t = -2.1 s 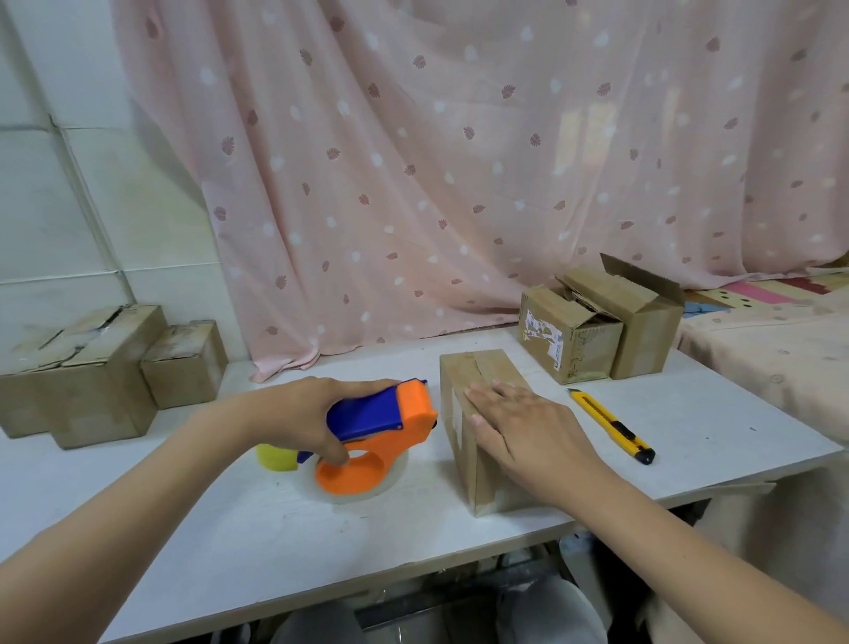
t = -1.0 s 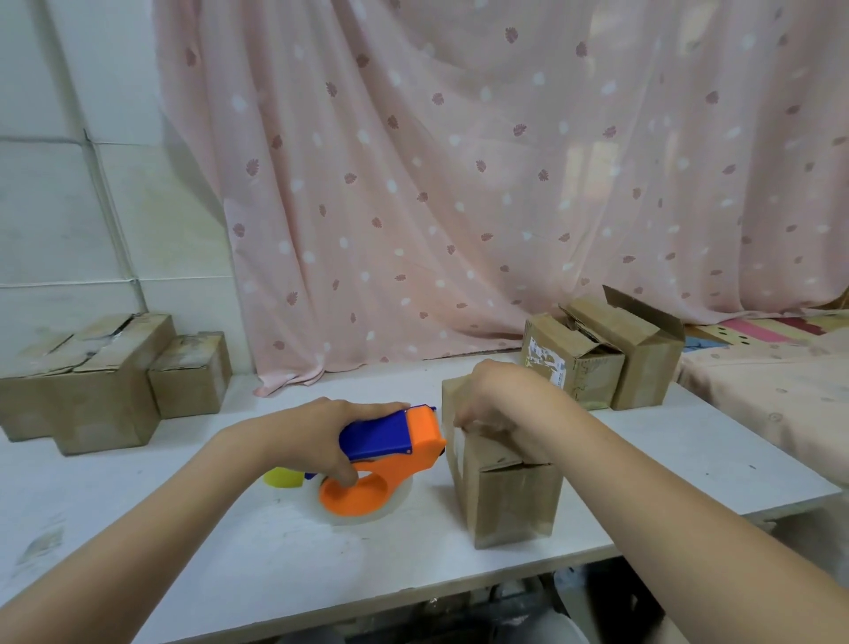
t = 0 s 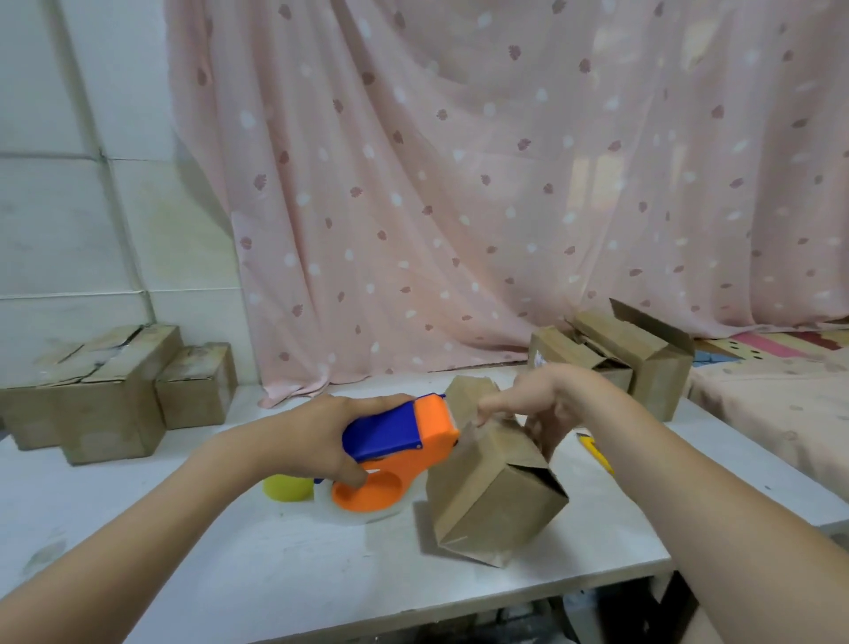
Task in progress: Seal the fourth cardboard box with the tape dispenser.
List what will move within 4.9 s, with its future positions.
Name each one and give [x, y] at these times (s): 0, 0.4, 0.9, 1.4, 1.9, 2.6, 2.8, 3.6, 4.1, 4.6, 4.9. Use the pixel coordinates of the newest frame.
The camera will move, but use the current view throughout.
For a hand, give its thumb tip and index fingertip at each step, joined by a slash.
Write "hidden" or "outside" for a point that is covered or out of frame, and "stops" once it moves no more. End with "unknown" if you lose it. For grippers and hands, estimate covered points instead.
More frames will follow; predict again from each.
orange and blue tape dispenser: [386, 451] [370, 468] [386, 469] [406, 468] [407, 466] [350, 480] [352, 489] [354, 491] [351, 464] [354, 478] [372, 475]
small cardboard box with white labels: [491, 475] [497, 472] [498, 481] [502, 490] [496, 490] [488, 490] [491, 490] [501, 497] [480, 484] [485, 477] [488, 478]
left hand: [370, 471]/[415, 393] [353, 483]/[412, 410] [370, 482]/[430, 415] [394, 480]/[449, 412] [393, 482]/[450, 412] [332, 486]/[402, 422] [340, 499]/[400, 431] [345, 499]/[401, 430] [333, 475]/[389, 402] [342, 485]/[401, 419] [362, 484]/[417, 417]
right hand: [475, 431]/[501, 426] [507, 433]/[517, 446] [512, 438]/[518, 462] [519, 437]/[542, 418] [484, 471]/[477, 430] [488, 478]/[473, 436] [472, 450]/[477, 456] [444, 455]/[490, 434] [459, 441]/[499, 440] [499, 434]/[505, 454] [506, 435]/[502, 453]

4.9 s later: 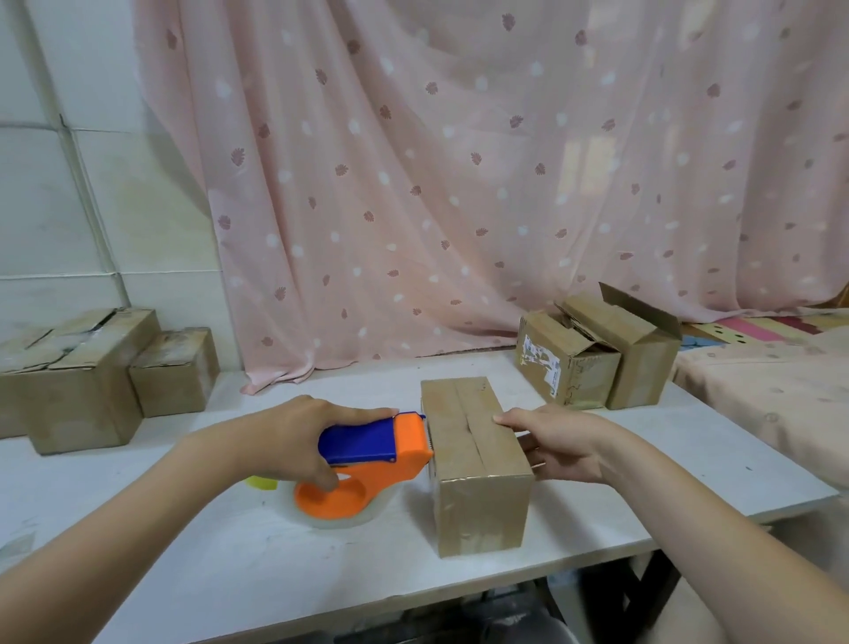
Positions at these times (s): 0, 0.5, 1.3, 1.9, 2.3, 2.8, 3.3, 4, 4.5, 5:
orange and blue tape dispenser: [357, 462] [371, 466] [301, 476] [311, 479] [325, 467] [344, 473] [355, 470] [354, 471] [301, 482] [304, 484]
small cardboard box with white labels: [475, 463] [478, 462] [472, 461] [477, 463] [467, 455] [465, 458] [461, 466] [451, 471] [442, 471] [451, 468]
left hand: [346, 471]/[403, 402] [359, 475]/[412, 404] [286, 482]/[350, 413] [300, 482]/[361, 416] [304, 480]/[362, 402] [326, 482]/[385, 407] [340, 476]/[396, 406] [329, 479]/[392, 409] [288, 487]/[351, 419] [292, 487]/[356, 420]
right hand: [493, 420]/[490, 438] [458, 433]/[451, 417] [454, 428]/[454, 427] [431, 433]/[467, 423] [445, 409]/[478, 360] [484, 416]/[477, 426] [489, 423]/[480, 440] [439, 473]/[433, 426] [433, 426]/[448, 455] [375, 447]/[440, 449]

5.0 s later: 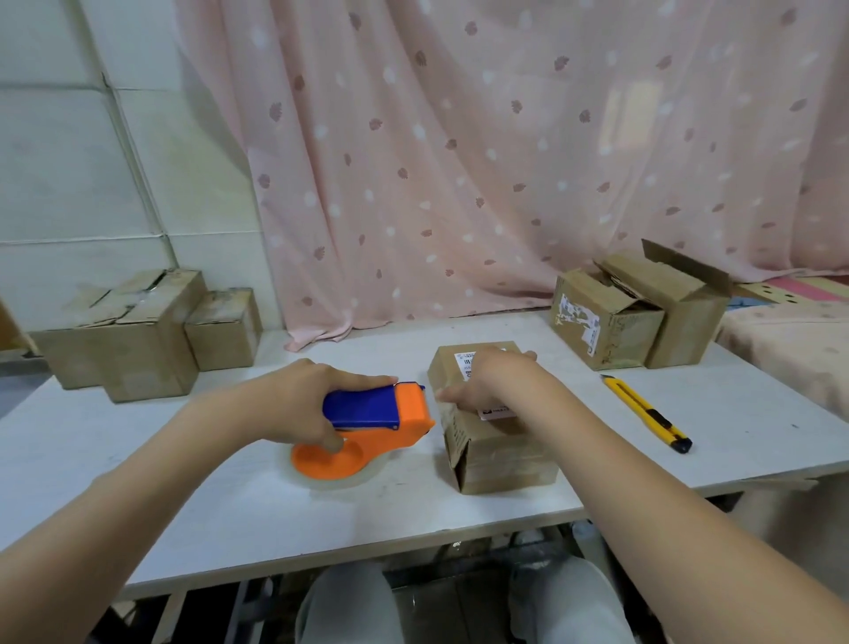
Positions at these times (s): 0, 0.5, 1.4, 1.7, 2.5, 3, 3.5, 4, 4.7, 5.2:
orange and blue tape dispenser: [358, 429] [368, 417] [404, 414] [406, 414] [382, 414] [367, 424] [369, 426] [372, 418] [400, 419] [401, 417]
left hand: [347, 431]/[404, 371] [350, 433]/[398, 358] [388, 426]/[430, 355] [394, 425]/[429, 354] [371, 427]/[416, 355] [360, 428]/[404, 362] [364, 427]/[407, 361] [365, 429]/[405, 357] [385, 427]/[426, 354] [391, 422]/[433, 354]
right hand: [420, 398]/[480, 403] [468, 376]/[514, 374] [523, 379]/[519, 405] [485, 399]/[476, 373] [465, 415]/[478, 365] [453, 360]/[486, 384] [459, 387]/[494, 354] [491, 371]/[519, 376] [519, 400]/[526, 423] [508, 376]/[506, 380]

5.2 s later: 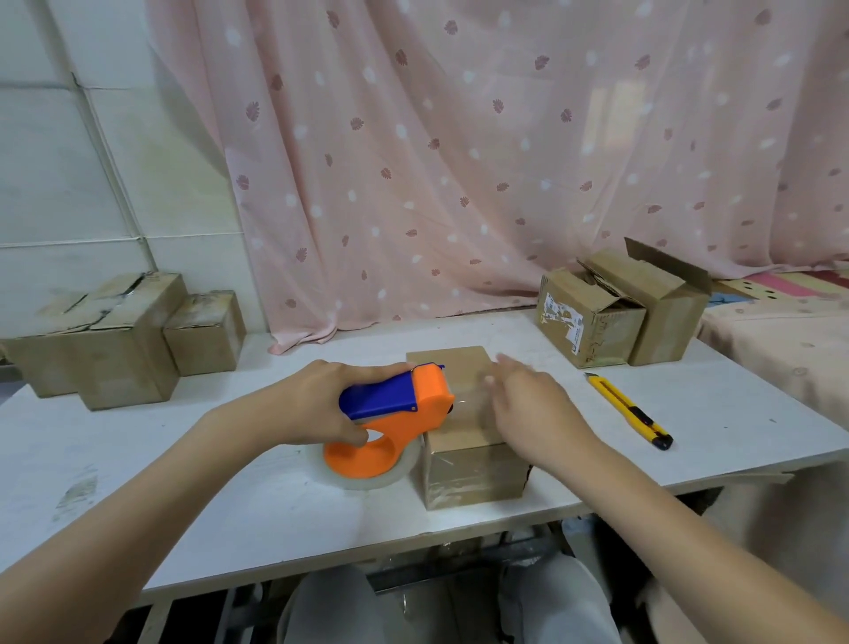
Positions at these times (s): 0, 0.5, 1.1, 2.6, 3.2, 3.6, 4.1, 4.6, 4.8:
orange and blue tape dispenser: [382, 420] [379, 419] [317, 437] [338, 435] [324, 434] [337, 432] [351, 433] [319, 429] [310, 436]
small cardboard box with white labels: [471, 426] [463, 426] [455, 426] [463, 419] [475, 407] [469, 414] [460, 414] stops
left hand: [372, 425]/[414, 356] [367, 426]/[412, 356] [302, 440]/[363, 376] [318, 447]/[372, 369] [307, 440]/[363, 370] [324, 436]/[382, 371] [339, 434]/[395, 370] [301, 436]/[359, 365] [293, 439]/[351, 370]
right hand: [489, 377]/[488, 381] [457, 438]/[451, 385] [453, 433]/[452, 388] [432, 398]/[474, 399] [486, 379]/[506, 400] [492, 382]/[490, 413] [429, 390]/[433, 375] [443, 389]/[436, 361] [442, 392]/[435, 365]

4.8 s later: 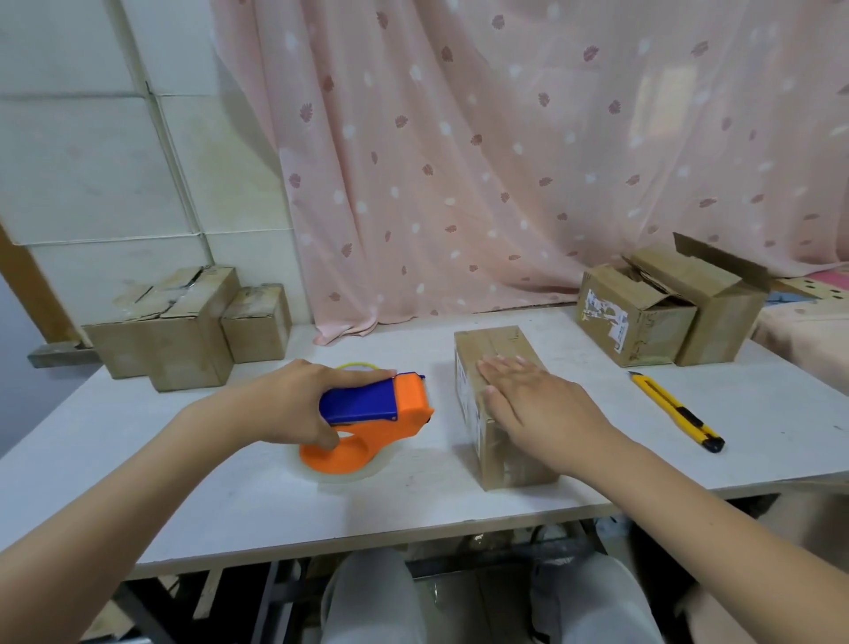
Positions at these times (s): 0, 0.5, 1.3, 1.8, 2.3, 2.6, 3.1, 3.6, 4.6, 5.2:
orange and blue tape dispenser: [361, 422] [374, 426] [393, 410] [388, 420] [402, 419] [414, 414] [408, 414] [375, 417] [368, 423] [383, 419]
left hand: [345, 424]/[399, 360] [367, 421]/[422, 363] [378, 418]/[424, 344] [373, 424]/[423, 357] [394, 420]/[441, 357] [405, 417]/[449, 352] [394, 422]/[439, 353] [360, 419]/[418, 357] [359, 418]/[411, 358] [369, 427]/[417, 359]
right hand: [488, 384]/[479, 359] [465, 380]/[501, 336] [495, 369]/[515, 369] [530, 373]/[540, 380] [562, 377]/[554, 357] [498, 393]/[496, 387] [498, 405]/[498, 369] [508, 402]/[497, 370] [473, 385]/[488, 391] [507, 371]/[531, 374]

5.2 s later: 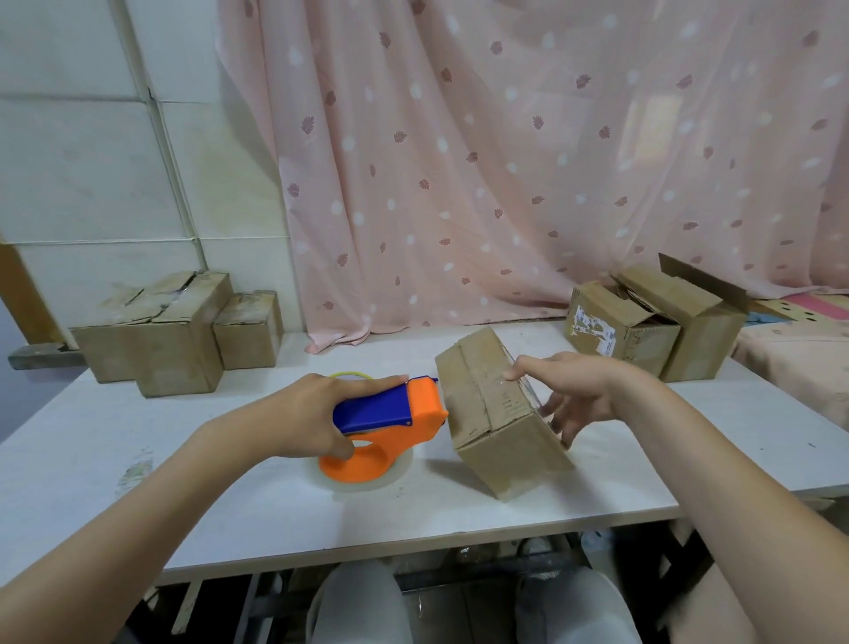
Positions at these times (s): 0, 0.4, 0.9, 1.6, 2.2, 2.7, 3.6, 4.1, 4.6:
orange and blue tape dispenser: [377, 429] [399, 422] [401, 422] [348, 433] [353, 433] [378, 419] [397, 427] [395, 427] [350, 432]
left hand: [362, 437]/[412, 370] [382, 433]/[428, 362] [386, 432]/[428, 361] [335, 431]/[384, 372] [341, 432]/[399, 371] [361, 428]/[412, 359] [387, 431]/[438, 368] [385, 431]/[435, 368] [332, 434]/[390, 371]
right hand: [499, 384]/[522, 388] [526, 385]/[512, 414] [470, 418]/[476, 376] [466, 376]/[490, 401] [461, 385]/[501, 346] [501, 373]/[523, 376] [527, 392]/[516, 421] [473, 420]/[475, 389] [478, 424]/[477, 388]

